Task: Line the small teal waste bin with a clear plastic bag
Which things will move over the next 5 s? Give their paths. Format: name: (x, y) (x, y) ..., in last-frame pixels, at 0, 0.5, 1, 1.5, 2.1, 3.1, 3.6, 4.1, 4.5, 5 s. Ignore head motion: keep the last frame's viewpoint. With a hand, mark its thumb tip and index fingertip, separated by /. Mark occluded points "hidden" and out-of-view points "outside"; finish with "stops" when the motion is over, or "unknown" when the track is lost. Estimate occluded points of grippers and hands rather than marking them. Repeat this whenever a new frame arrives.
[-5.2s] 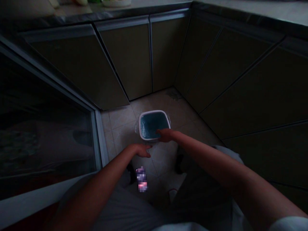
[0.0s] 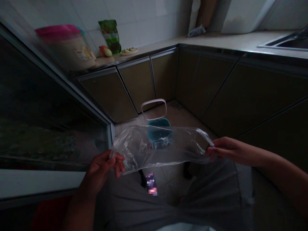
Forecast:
clear plastic bag: (161, 146) (163, 169) (163, 172) (162, 162) (162, 155) stops
left hand: (115, 157)/(122, 159) (128, 149)/(130, 152) (144, 140)/(144, 142) (141, 138)/(140, 141) (141, 142)/(140, 144) (140, 135)/(138, 133) (144, 141)/(144, 140) (144, 137)/(143, 135) (145, 136)/(145, 134) (146, 137)/(146, 134)
right hand: (208, 150)/(205, 155) (202, 146)/(205, 154) (184, 140)/(191, 144) (183, 134)/(186, 137) (182, 133)/(186, 136) (178, 130)/(182, 130) (177, 126)/(178, 126) (167, 102)/(165, 98) (167, 104)/(165, 101) (166, 111)/(165, 109)

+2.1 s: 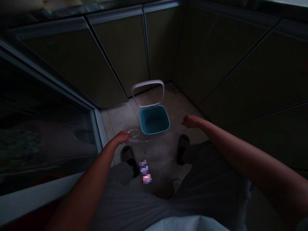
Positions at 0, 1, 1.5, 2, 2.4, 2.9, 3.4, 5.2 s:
white hinged bin rim: (148, 94) (148, 94) (148, 94) (147, 94) (148, 95) (149, 100) (153, 119) (154, 119)
left hand: (132, 135)/(131, 137) (131, 129)/(129, 125) (137, 138)/(136, 135) (136, 132)/(135, 129) (138, 131)/(137, 127) (139, 132)/(139, 127) (143, 135)/(142, 130) unknown
right hand: (182, 124)/(186, 127) (178, 121)/(181, 120) (176, 115)/(177, 115) (166, 85)/(163, 78) (166, 88)/(164, 84) (164, 97)/(163, 94) (170, 129)/(167, 128) unknown

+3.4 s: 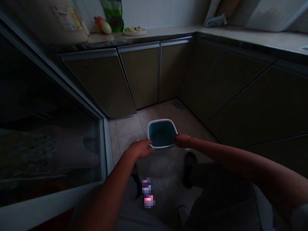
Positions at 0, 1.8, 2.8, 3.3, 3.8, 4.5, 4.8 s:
white hinged bin rim: (162, 133) (164, 134) (164, 134) (163, 134) (163, 133) (164, 128) (164, 122)

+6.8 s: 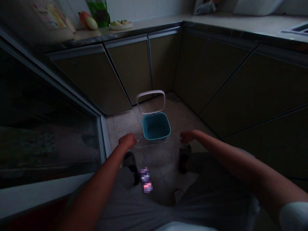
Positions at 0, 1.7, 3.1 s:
clear plastic bag: (158, 151) (162, 187) (159, 112)
left hand: (137, 141)/(134, 143) outside/(163, 227) (125, 120)/(127, 106)
right hand: (183, 144)/(184, 143) outside (197, 101)/(192, 93)

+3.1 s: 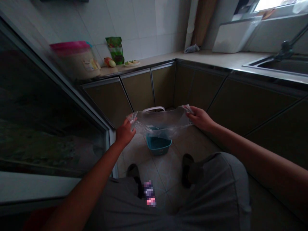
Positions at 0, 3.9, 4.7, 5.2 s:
clear plastic bag: (160, 123) (156, 134) (158, 137) (158, 137)
left hand: (135, 129)/(137, 118) (141, 133)/(140, 130) (150, 142)/(150, 143) (148, 144)/(149, 145)

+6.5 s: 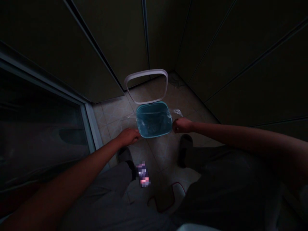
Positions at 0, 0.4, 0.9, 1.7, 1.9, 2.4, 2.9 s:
white hinged bin rim: (147, 87) (147, 87) (147, 87) (147, 87) (147, 87) (147, 87) (156, 113)
left hand: (137, 139)/(139, 141) (135, 125)/(135, 125) (135, 113)/(135, 115) (136, 106)/(135, 109) (136, 106)/(136, 108) (131, 100)/(133, 101) (136, 113)/(137, 110)
right hand: (177, 131)/(175, 132) (176, 121)/(173, 121) (170, 109)/(167, 105) (168, 102)/(166, 104) (168, 102)/(167, 103) (169, 99)/(169, 98) (172, 102)/(168, 104)

